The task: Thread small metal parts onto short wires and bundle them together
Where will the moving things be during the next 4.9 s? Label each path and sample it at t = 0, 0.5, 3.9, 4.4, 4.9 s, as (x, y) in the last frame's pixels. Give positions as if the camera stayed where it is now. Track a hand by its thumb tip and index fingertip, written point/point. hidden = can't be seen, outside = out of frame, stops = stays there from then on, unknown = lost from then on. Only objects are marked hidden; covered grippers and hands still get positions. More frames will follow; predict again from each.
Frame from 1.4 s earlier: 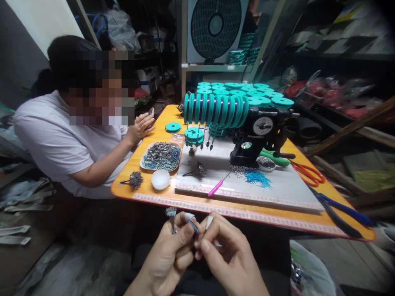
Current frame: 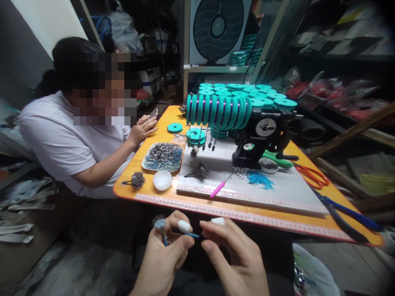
small blue-grey bundle of parts: (160, 224) (152, 165) (155, 234) (170, 155) (151, 183)
left hand: (197, 234)/(188, 234) (161, 166)/(162, 163) (167, 216)/(170, 216) (171, 159)/(167, 160) (179, 182)/(176, 186)
right hand: (203, 240)/(198, 227) (213, 235)/(208, 237) unknown

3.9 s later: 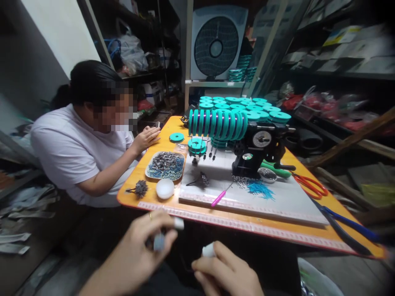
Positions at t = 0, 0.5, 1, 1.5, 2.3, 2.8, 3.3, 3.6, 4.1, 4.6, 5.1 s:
small blue-grey bundle of parts: (159, 242) (172, 164) (156, 191) (169, 226) (169, 227) (171, 227) (164, 236) (166, 246) (162, 239) (162, 241) (166, 244)
small blue ribbed sleeve: hidden hidden hidden (190, 239) (191, 240) (193, 241) (194, 248) (199, 256) (194, 251) (193, 253) (195, 254)
left hand: (170, 224)/(173, 223) (173, 168)/(169, 169) (182, 190)/(179, 194) (190, 235)/(191, 243) (190, 234)/(190, 244) (195, 235)/(190, 246) (199, 248)/(192, 250) (202, 258)/(194, 261) (197, 248)/(190, 250) (194, 251)/(189, 254) (196, 253)/(190, 256)

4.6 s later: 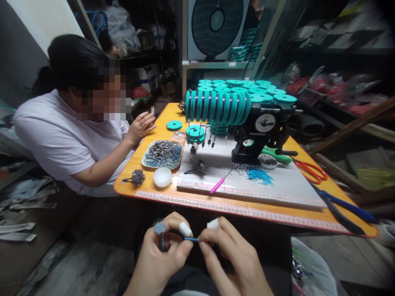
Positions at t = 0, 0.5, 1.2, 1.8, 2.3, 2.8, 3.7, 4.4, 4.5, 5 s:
small blue-grey bundle of parts: (160, 229) (163, 231) (158, 239) (157, 246) (193, 228) (184, 227) (179, 226) (155, 230) (112, 219) (163, 178)
small blue ribbed sleeve: (191, 239) (193, 241) (199, 243) (199, 213) hidden hidden hidden (221, 217) hidden hidden
short thin wire: hidden hidden hidden (199, 227) hidden hidden (196, 237) (193, 250) hidden hidden
left hand: (193, 237)/(187, 240) (194, 239)/(188, 242) (194, 243)/(191, 241) (196, 238)/(193, 247) (199, 231)/(206, 240) (193, 232)/(192, 237) (189, 231)/(188, 231) (160, 221)/(162, 243) (135, 214)/(137, 238) (166, 181)/(166, 190)
right hand: (206, 245)/(200, 247) (207, 241)/(200, 242) (204, 241)/(199, 242) (204, 254)/(197, 256) (202, 230)/(194, 234) (205, 236)/(197, 238) (206, 239)/(199, 239) (206, 249)/(207, 261) (211, 247)/(212, 258) (204, 241)/(201, 248)

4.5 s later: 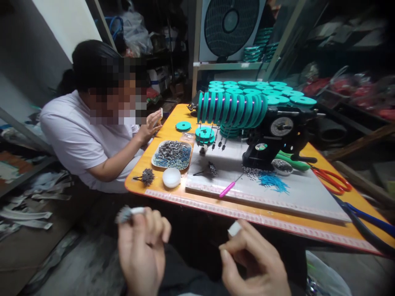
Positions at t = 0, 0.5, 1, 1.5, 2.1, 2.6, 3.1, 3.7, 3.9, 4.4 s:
small blue-grey bundle of parts: (125, 215) (174, 178) (199, 173) (180, 222) (177, 234) (182, 252) (177, 232) (177, 231) (178, 230) (180, 227)
large dark grey spiky bundle: (211, 170) (211, 170) (213, 172) (200, 230) (196, 235) (203, 243) (193, 231) (193, 232) (193, 231) (196, 229)
short thin wire: hidden hidden hidden hidden (219, 237) (218, 238) (216, 239) (213, 243) (214, 243) hidden
left hand: (146, 212)/(147, 236) (176, 182)/(176, 190) (203, 178)/(201, 180) (211, 229)/(197, 225) (211, 237)/(199, 236) (212, 242)/(209, 247) (217, 237)/(201, 239) (217, 238)/(199, 245) (216, 237)/(199, 243) (214, 236)/(195, 237)
right hand: (221, 252)/(222, 264) (214, 246)/(211, 253) (225, 239)/(220, 243) (226, 231)/(219, 231) (227, 238)/(221, 238) (224, 240)/(219, 246) (223, 240)/(218, 241) (222, 245)/(216, 245) (224, 244)/(218, 245) (219, 245)/(211, 234)

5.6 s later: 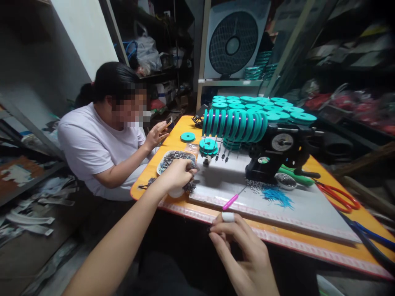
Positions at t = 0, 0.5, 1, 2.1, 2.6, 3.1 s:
small blue-grey bundle of parts: hidden hidden hidden (176, 223) (177, 235) (177, 236)
large dark grey spiky bundle: (189, 186) hidden hidden (213, 182) stops
left hand: (197, 170)/(193, 174) (197, 149)/(197, 151) (173, 154)/(168, 156) (210, 238)/(204, 236) (210, 244)/(211, 241) (212, 248)/(203, 242)
right hand: (217, 236)/(214, 239) (185, 196)/(182, 197) (197, 187)/(194, 191) (222, 249)/(221, 259) unknown

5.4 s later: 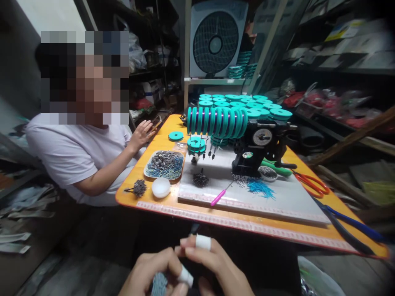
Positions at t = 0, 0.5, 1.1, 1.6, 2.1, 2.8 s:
small blue-grey bundle of parts: hidden (118, 191) (130, 222) (156, 249) (154, 241) (156, 236)
round grey spiky bundle with stem: (139, 188) (138, 190) (147, 219) (173, 240) (169, 233) (170, 234)

